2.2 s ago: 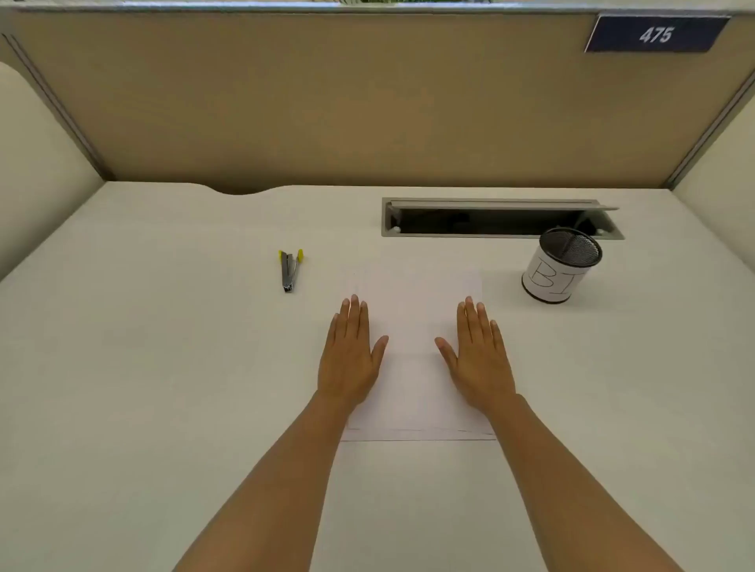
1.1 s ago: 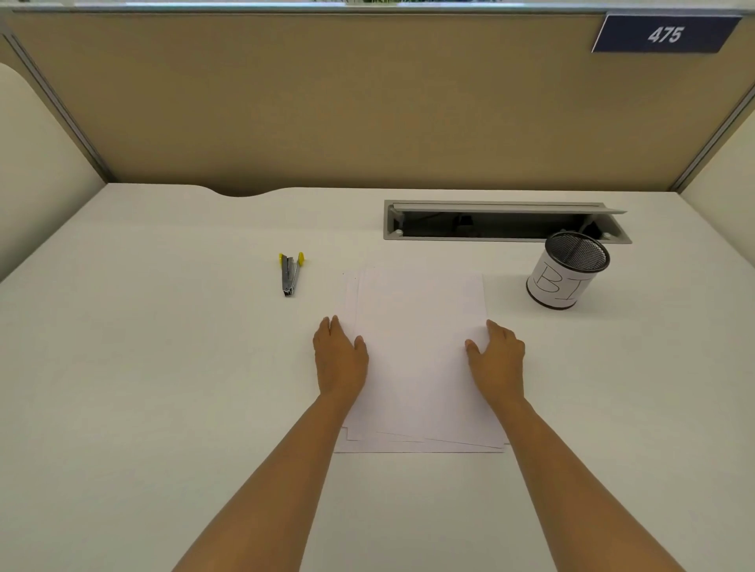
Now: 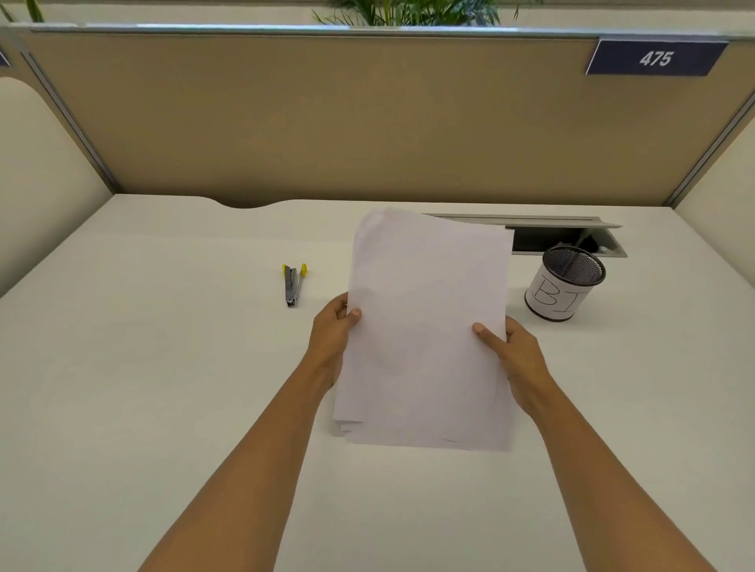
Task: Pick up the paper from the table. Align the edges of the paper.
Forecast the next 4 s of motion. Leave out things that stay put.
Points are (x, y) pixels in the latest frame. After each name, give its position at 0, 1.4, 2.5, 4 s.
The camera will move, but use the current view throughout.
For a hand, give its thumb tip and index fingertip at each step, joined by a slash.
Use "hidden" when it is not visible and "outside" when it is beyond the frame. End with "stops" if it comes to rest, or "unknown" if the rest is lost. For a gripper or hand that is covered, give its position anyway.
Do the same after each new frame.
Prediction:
stack of white paper: (427, 330) (433, 263) (419, 299) (432, 296)
left hand: (358, 313)/(362, 297) (383, 282)/(379, 269) (329, 297)/(312, 283) (344, 303)/(346, 290)
right hand: (475, 322)/(476, 314) (456, 320)/(464, 307) (476, 322)/(478, 302) (485, 325)/(496, 305)

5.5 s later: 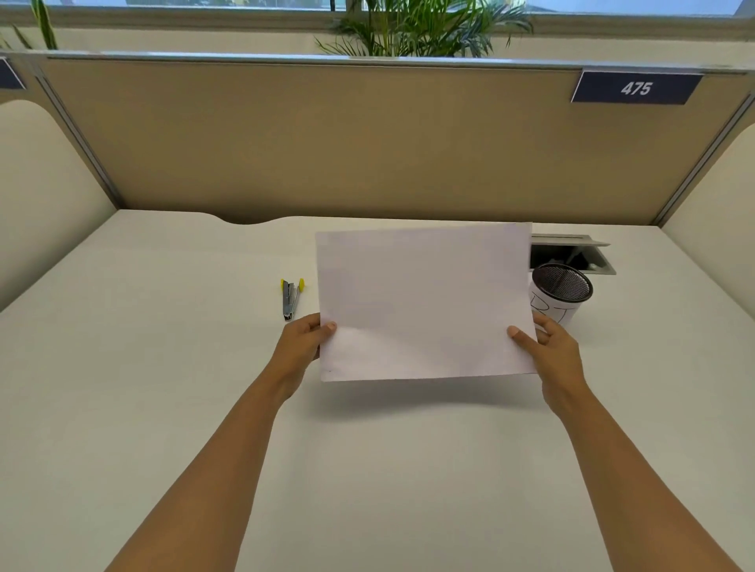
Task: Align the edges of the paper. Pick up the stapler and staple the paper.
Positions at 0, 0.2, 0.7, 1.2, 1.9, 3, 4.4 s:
stack of white paper: (426, 303) (420, 305) (420, 292) (432, 292) (372, 238) (321, 204) (423, 223)
small grey and yellow stapler: (290, 298) (290, 298) (290, 298) (290, 298) hidden (282, 279) (359, 337)
left hand: (333, 326)/(342, 321) (332, 324)/(340, 317) (330, 320)/(338, 313) (336, 319)/(346, 310) (291, 284)/(292, 278) (254, 239)/(257, 237) (340, 262)/(343, 254)
right hand: (509, 328)/(517, 312) (510, 329)/(514, 314) (491, 327)/(500, 318) (478, 324)/(491, 311) (418, 326)/(424, 299) (292, 296)/(304, 292) (373, 319)/(352, 325)

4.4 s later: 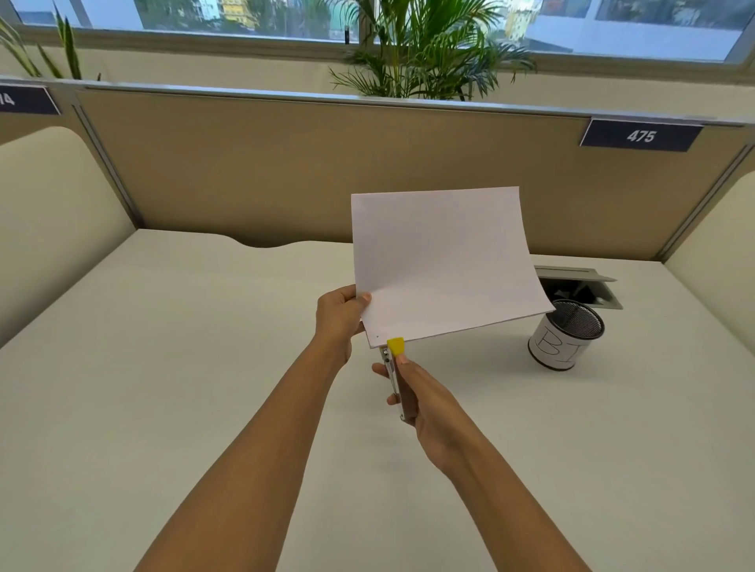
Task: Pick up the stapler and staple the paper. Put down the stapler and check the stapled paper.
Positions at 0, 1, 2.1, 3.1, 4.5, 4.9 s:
stack of white paper: (446, 262) (468, 270) (464, 277) (464, 271) (449, 283) (431, 304)
small grey and yellow stapler: (399, 380) (407, 381) (403, 382) (411, 382) (451, 411) (465, 424)
left hand: (366, 296)/(367, 288) (383, 305)/(381, 296) (381, 308)/(381, 299) (380, 301)/(382, 293) (360, 284)/(370, 276) (358, 274)/(373, 273)
right hand: (400, 355)/(377, 359) (407, 340)/(383, 358) (398, 345)/(383, 364) (407, 351)/(394, 354) (448, 393)/(455, 384) (470, 273)/(489, 228)

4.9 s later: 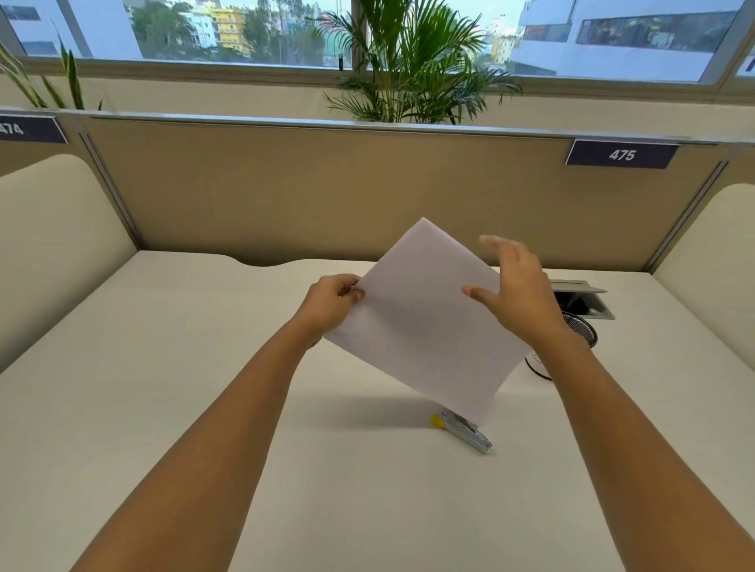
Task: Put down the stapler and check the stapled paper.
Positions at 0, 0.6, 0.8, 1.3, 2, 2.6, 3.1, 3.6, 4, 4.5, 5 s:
stack of white paper: (429, 318) (438, 324) (419, 318) (430, 255) (445, 179) (450, 167) (457, 158) (422, 168) (438, 177) (430, 202) (433, 215)
left hand: (358, 291)/(372, 289) (329, 273)/(327, 270) (322, 273)/(322, 269) (344, 225)/(343, 216) (349, 141)/(346, 138) (348, 109)/(341, 102) (386, 80)/(352, 61) (404, 79)/(415, 62) (363, 76)/(381, 47) (351, 99)/(355, 80) (359, 102)/(363, 87)
right hand: (465, 288)/(482, 244) (468, 297)/(464, 295) (466, 302)/(464, 297) (492, 241)/(486, 234) (528, 165)/(516, 155) (538, 157)/(531, 146) (543, 137)/(539, 117) (406, 184)/(418, 136) (550, 119)/(543, 126) (541, 141)/(547, 128) (579, 54)/(574, 56)

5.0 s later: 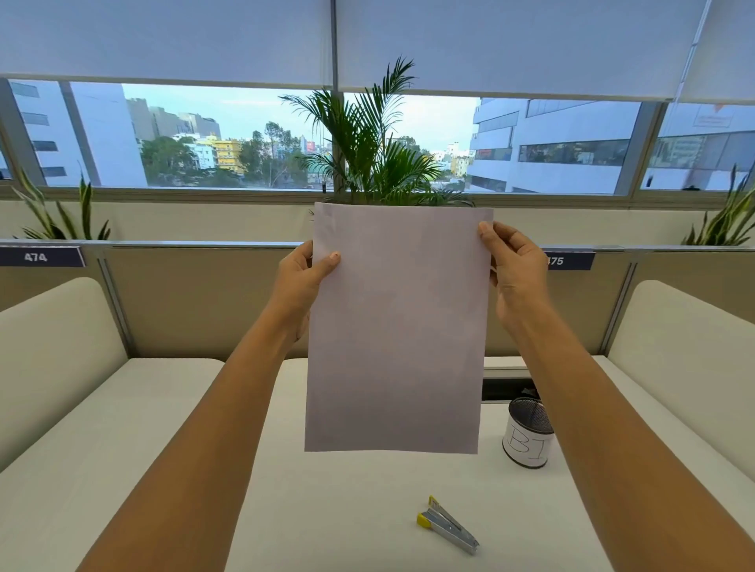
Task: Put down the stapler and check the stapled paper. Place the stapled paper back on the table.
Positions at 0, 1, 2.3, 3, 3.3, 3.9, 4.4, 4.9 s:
stack of white paper: (398, 328) (398, 320) (322, 359) (276, 395) (265, 399) (257, 403) stops
left hand: (339, 253)/(342, 242) (333, 253)/(328, 240) (267, 288)/(282, 281) (221, 394)/(224, 384) (216, 400)/(218, 392) (208, 402)/(211, 395) (212, 399)/(212, 394) (211, 405)/(211, 399)
right hand: (481, 224)/(480, 222) (470, 245)/(473, 235) (373, 354)/(374, 345) (311, 382)/(321, 379) (306, 392)/(313, 385) (294, 396)/(303, 389) (297, 397)/(305, 389) (300, 400)/(310, 388)

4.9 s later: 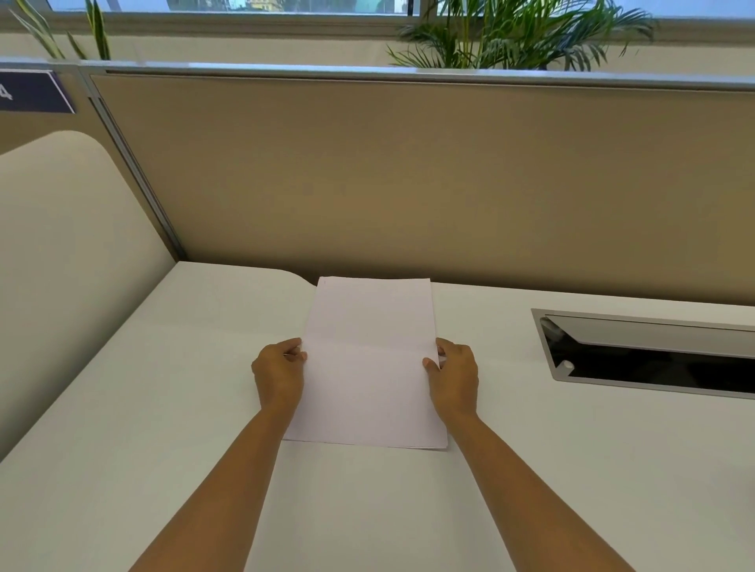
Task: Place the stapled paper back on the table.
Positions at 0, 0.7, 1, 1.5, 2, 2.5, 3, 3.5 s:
small grey and yellow stapler: outside outside outside outside (467, 534) (423, 502) (432, 508) (433, 505)
left hand: (298, 354)/(295, 342) (321, 414)/(316, 385) (349, 474)/(341, 436) (352, 519)/(345, 476) (326, 514)/(320, 472) (330, 502)/(315, 458) stops
right hand: (430, 358)/(441, 338) (563, 425)/(549, 408) outside/(671, 546) outside (439, 527)/(454, 465) (414, 488)/(432, 452) (428, 506)/(455, 464) (416, 508)/(456, 468)

